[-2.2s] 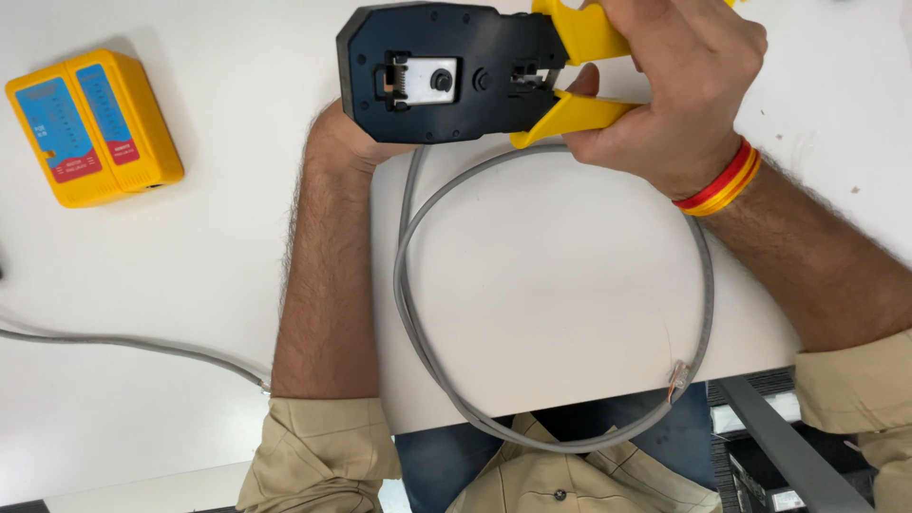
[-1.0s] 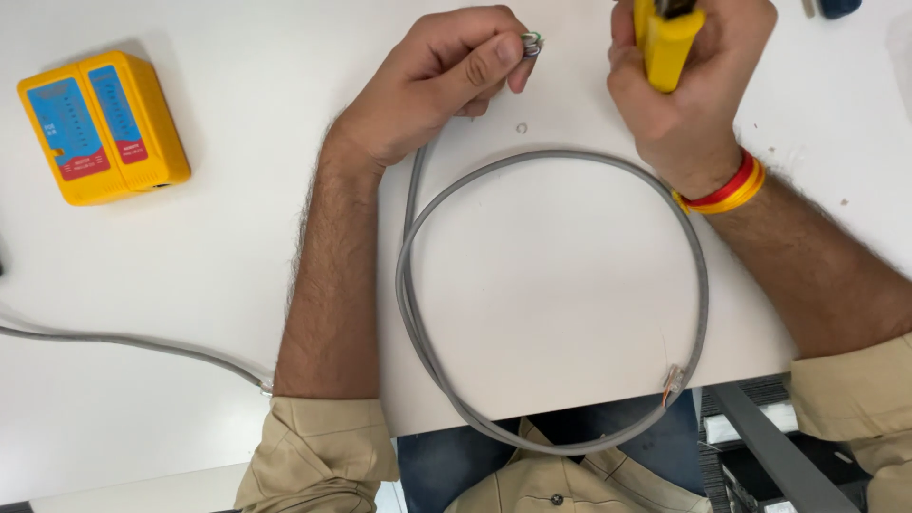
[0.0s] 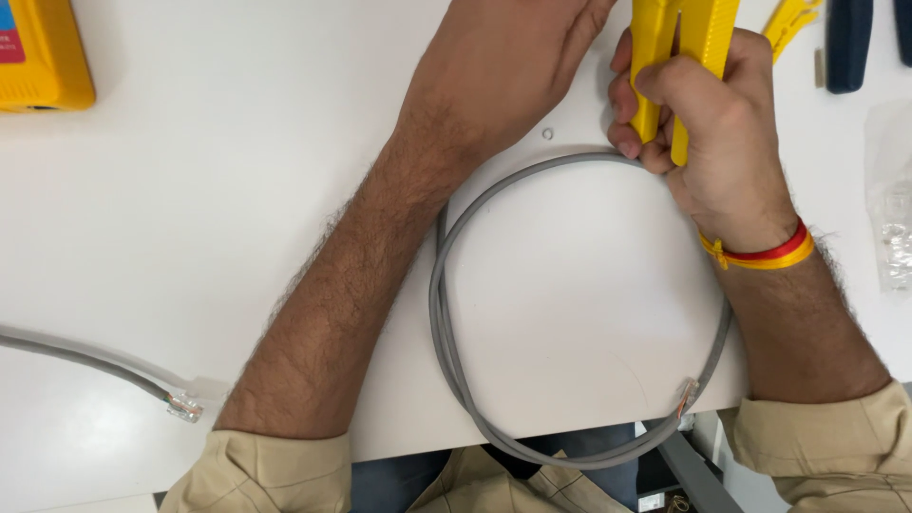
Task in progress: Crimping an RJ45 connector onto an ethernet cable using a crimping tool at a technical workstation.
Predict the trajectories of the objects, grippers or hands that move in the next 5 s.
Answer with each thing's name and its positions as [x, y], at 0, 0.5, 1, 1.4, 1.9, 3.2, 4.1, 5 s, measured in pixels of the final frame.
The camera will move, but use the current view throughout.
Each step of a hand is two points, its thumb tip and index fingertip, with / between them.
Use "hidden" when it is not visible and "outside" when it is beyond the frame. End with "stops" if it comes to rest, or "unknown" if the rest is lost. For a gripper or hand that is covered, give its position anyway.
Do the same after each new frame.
yellow-handled crimping tool: [684, 26] [636, 30] [621, 30] [639, 10] outside [599, 105] [624, 49] [624, 55]
looped grey ethernet cable: [439, 261] [437, 280] [429, 294] [427, 292] [421, 301] [440, 283] [420, 273] [425, 274]
left hand: [599, 1]/[591, 1] outside/[577, 25] [595, 2]/[596, 16] outside/[592, 31] [601, 15]/[592, 63] [587, 69]/[520, 79] [508, 54]/[515, 40] [522, 56]/[530, 34]
right hand: [656, 86]/[620, 77] [666, 80]/[612, 76] [683, 52]/[589, 79] [685, 59]/[600, 60] [665, 97]/[603, 38] [579, 113]/[694, 43] [611, 103]/outside [621, 91]/[719, 15]

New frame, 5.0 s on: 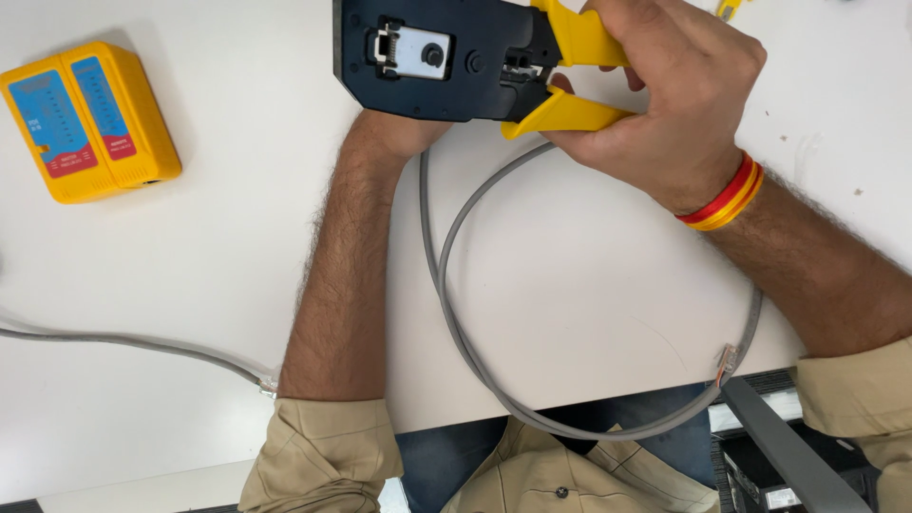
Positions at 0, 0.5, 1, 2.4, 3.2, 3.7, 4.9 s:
right hand: [543, 92]/[583, 8] [565, 97]/[591, 7] [550, 108]/[594, 11] [534, 105]/[595, 26] [539, 97]/[595, 26] [564, 87]/[597, 32] [536, 107]/[593, 19]

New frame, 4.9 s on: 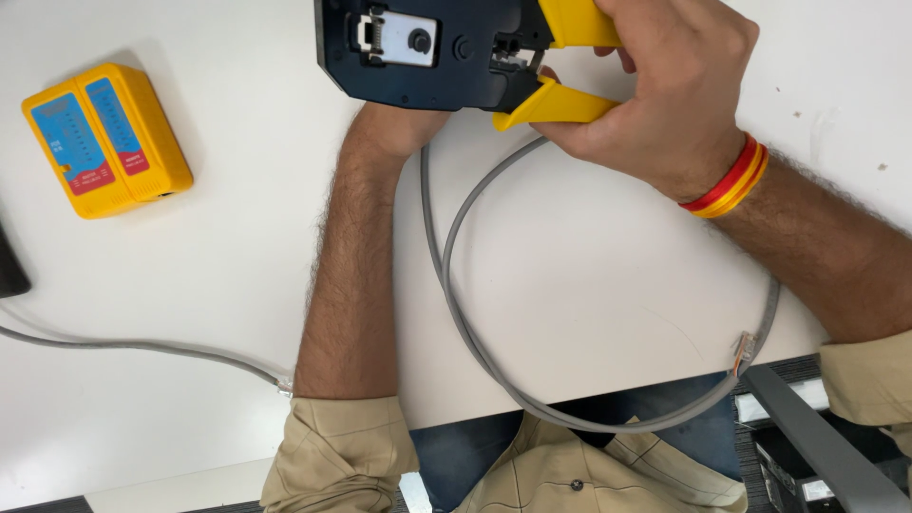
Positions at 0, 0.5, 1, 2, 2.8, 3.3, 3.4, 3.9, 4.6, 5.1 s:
yellow-handled crimping tool: [510, 51] [513, 40] [624, 29] [531, 14] [520, 59] [499, 49] [501, 49] [496, 53] [503, 62] [495, 57]
looped grey ethernet cable: [446, 279] [446, 280] [439, 271] [444, 277] [478, 207] stops
left hand: [478, 65]/[482, 53] [467, 72]/[475, 63] outside/[465, 69] outside/[500, 13] [516, 73]/[523, 66] [509, 88]/[517, 82] [512, 92]/[517, 85] [509, 87]/[515, 90] [507, 95]/[513, 98] [502, 91]/[508, 85]
right hand: [527, 99]/[577, 6] [527, 85]/[581, 7] [569, 55]/[627, 3] [550, 6]/[534, 60] [515, 97]/outside [513, 91]/outside [526, 93]/outside [524, 90]/outside [534, 94]/[556, 4] [531, 90]/outside

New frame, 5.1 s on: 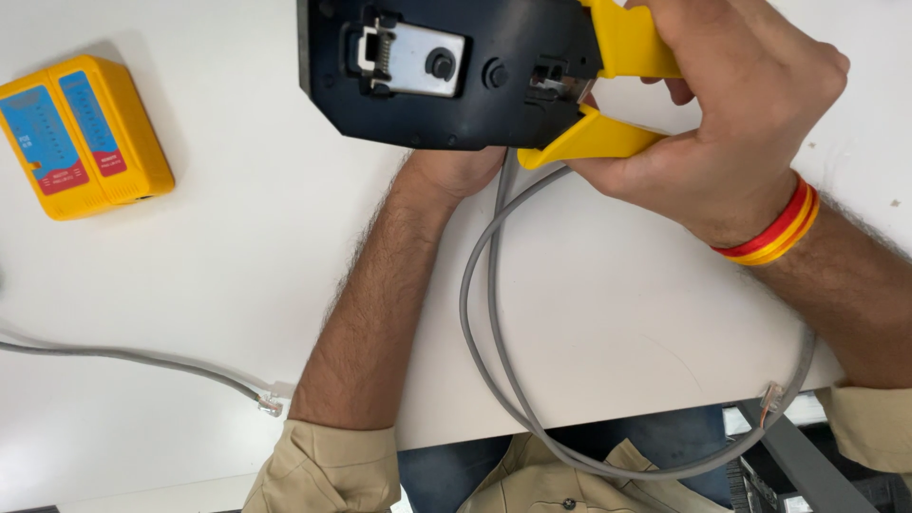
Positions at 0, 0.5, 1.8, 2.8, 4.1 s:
yellow-handled crimping tool: [550, 78] [542, 86] [539, 87] [540, 89] outside
left hand: [535, 101]/[543, 95] [535, 109]/[537, 105] [533, 106]/[534, 100] [525, 104]/[524, 88] outside/[589, 13]
right hand: [586, 117]/outside [588, 104]/[624, 20] [594, 122]/[631, 7] [597, 114]/[637, 17] [688, 3]/outside

